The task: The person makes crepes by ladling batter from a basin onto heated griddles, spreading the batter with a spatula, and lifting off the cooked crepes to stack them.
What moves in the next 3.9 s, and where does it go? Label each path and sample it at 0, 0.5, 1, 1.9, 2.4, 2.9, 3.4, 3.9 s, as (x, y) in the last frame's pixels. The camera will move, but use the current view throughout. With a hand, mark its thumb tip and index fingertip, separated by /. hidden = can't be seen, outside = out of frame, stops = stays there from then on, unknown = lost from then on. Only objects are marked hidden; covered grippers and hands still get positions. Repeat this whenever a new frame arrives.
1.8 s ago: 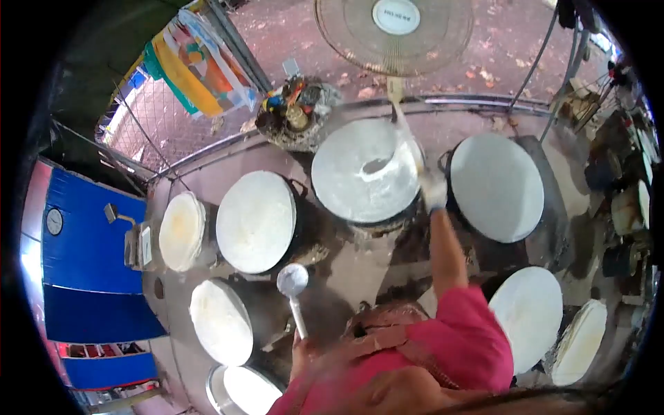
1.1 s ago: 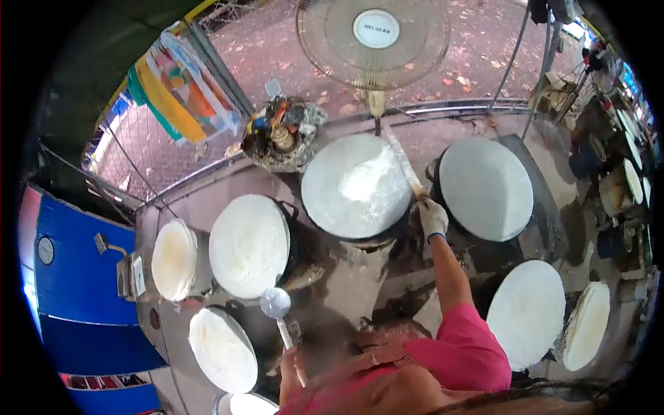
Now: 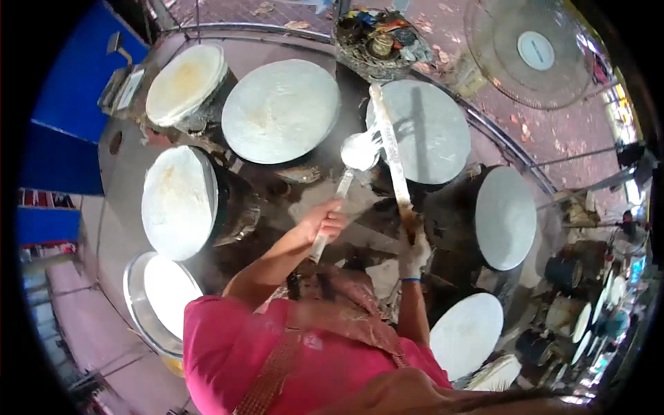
metal ladle with white handle: (345, 183) (269, 269) (230, 361) (211, 329) (185, 304) (183, 311) (202, 359) (185, 341)
long flat spatula with wooden handle: (392, 156) (306, 170) (201, 250) (83, 84) (220, 27) (89, 37) (143, 139) (200, 138)
thin crepe with an orange-brown spot: (178, 202) (178, 202) (173, 208) (117, 130) (185, 84) (137, 86) (191, 192) (180, 187)
left hand: (339, 199)/(333, 212) (274, 279)/(274, 297) (242, 372)/(246, 383) (224, 339)/(216, 327) (194, 316)/(199, 322) (192, 325)/(198, 334) (212, 365)/(211, 368) (195, 351)/(191, 347)
right hand: (407, 230)/(414, 224) (356, 210)/(359, 201) (227, 211)/(211, 204) (110, 84)/(113, 82) (211, 58)/(213, 56) (100, 64)/(107, 62) (142, 172)/(149, 171) (219, 182)/(222, 167)

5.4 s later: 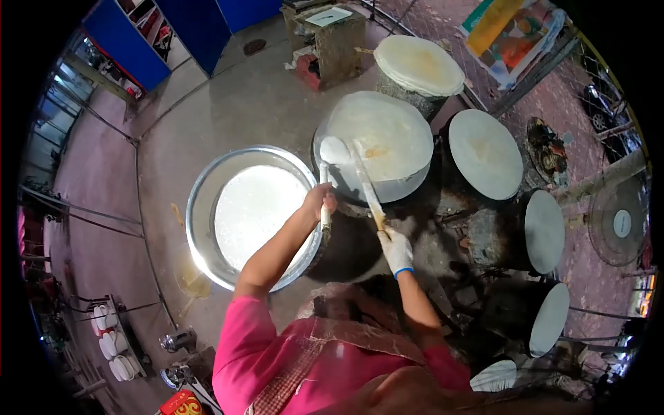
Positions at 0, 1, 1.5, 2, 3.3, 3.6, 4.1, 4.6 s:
metal ladle with white handle: (325, 178) (261, 248) (271, 274) (279, 277) (444, 253) (439, 249) (436, 274) (431, 276)
long flat spatula with wooden handle: (367, 187) (362, 188) (364, 187) (367, 208) (516, 242) (500, 235) (476, 198) (489, 146)
left hand: (330, 182)/(326, 192) (254, 271)/(263, 259) (267, 286)/(266, 299) (275, 288)/(274, 301) (435, 262)/(430, 274) (431, 259)/(431, 270) (428, 289)/(439, 291) (425, 292)/(436, 288)
right hand: (381, 232)/(386, 228) (390, 230)/(393, 223) (391, 228)/(396, 221) (395, 240)/(391, 239) (519, 282)/(522, 284) (512, 277)/(518, 275) (515, 202)/(513, 190) (517, 180)/(518, 174)

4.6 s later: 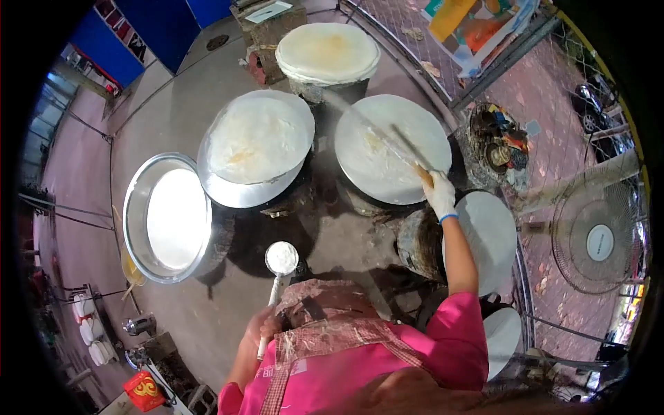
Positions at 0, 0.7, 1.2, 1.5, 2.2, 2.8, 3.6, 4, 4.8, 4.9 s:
metal ladle with white handle: (275, 289) (247, 268) (251, 252) (251, 252) (235, 256) (191, 256) (164, 266) (53, 257) (172, 260) (209, 262)
long flat spatula with wooden handle: (382, 138) (342, 130) (436, 4) (363, 7) (395, 40) (297, 58) (180, 250) (93, 199) (232, 256) (280, 265)
thin crepe with a golden centre: (392, 148) (390, 146) (453, 76) (421, 48) (328, 53) stops
left hand: (269, 306)/(276, 304) (238, 280)/(229, 294) (247, 270)/(244, 286) (250, 274)/(252, 279) (238, 274)/(243, 267) (197, 275)/(202, 263) (163, 259)/(161, 265) (56, 267)/(59, 261) (168, 264)/(170, 269) (207, 260)/(212, 267)
right hand: (425, 180)/(428, 172) (397, 163)/(402, 159) (490, 55)/(494, 52) (410, 13)/(412, 9) (371, 63)/(374, 67) (323, 76)/(322, 67) (197, 257)/(210, 252) (126, 222)/(127, 211) (267, 283)/(277, 278) (319, 303)/(325, 298)

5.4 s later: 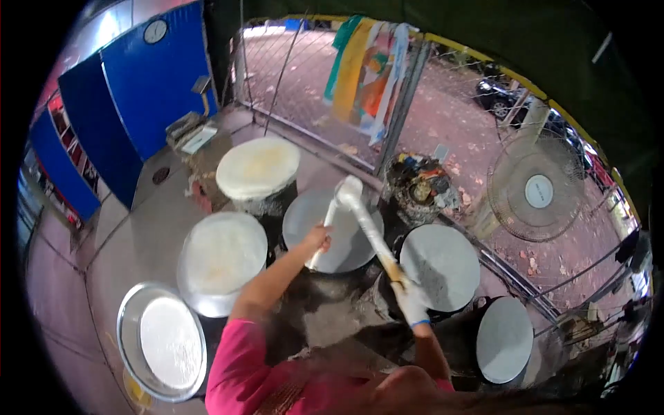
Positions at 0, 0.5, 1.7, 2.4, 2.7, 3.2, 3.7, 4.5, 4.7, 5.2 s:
metal ladle with white handle: (331, 215) (316, 181) (275, 267) (269, 297) (264, 315) (261, 323) (259, 334) (229, 349) (225, 350) (237, 334)
long flat spatula with wooden handle: (375, 237) (363, 225) (337, 214) (334, 209) (342, 194) (318, 208) (320, 223) (344, 277) (309, 276) (350, 270)
left hand: (331, 226)/(329, 226) (312, 206)/(309, 184) (273, 300)/(265, 280) (278, 325)/(262, 315) (276, 341)/(267, 331) (277, 352)/(264, 343) (271, 368)/(255, 358) (229, 381)/(225, 364) (235, 385)/(232, 365) (240, 367)/(238, 353)
right hand: (396, 284)/(402, 277) (373, 257)/(376, 258) (361, 245)/(359, 247) (368, 229)/(368, 232) (372, 214)/(371, 217) (361, 216)/(363, 220) (363, 221)/(364, 225) (348, 316)/(354, 314) (320, 301)/(326, 298) (359, 295)/(364, 292)

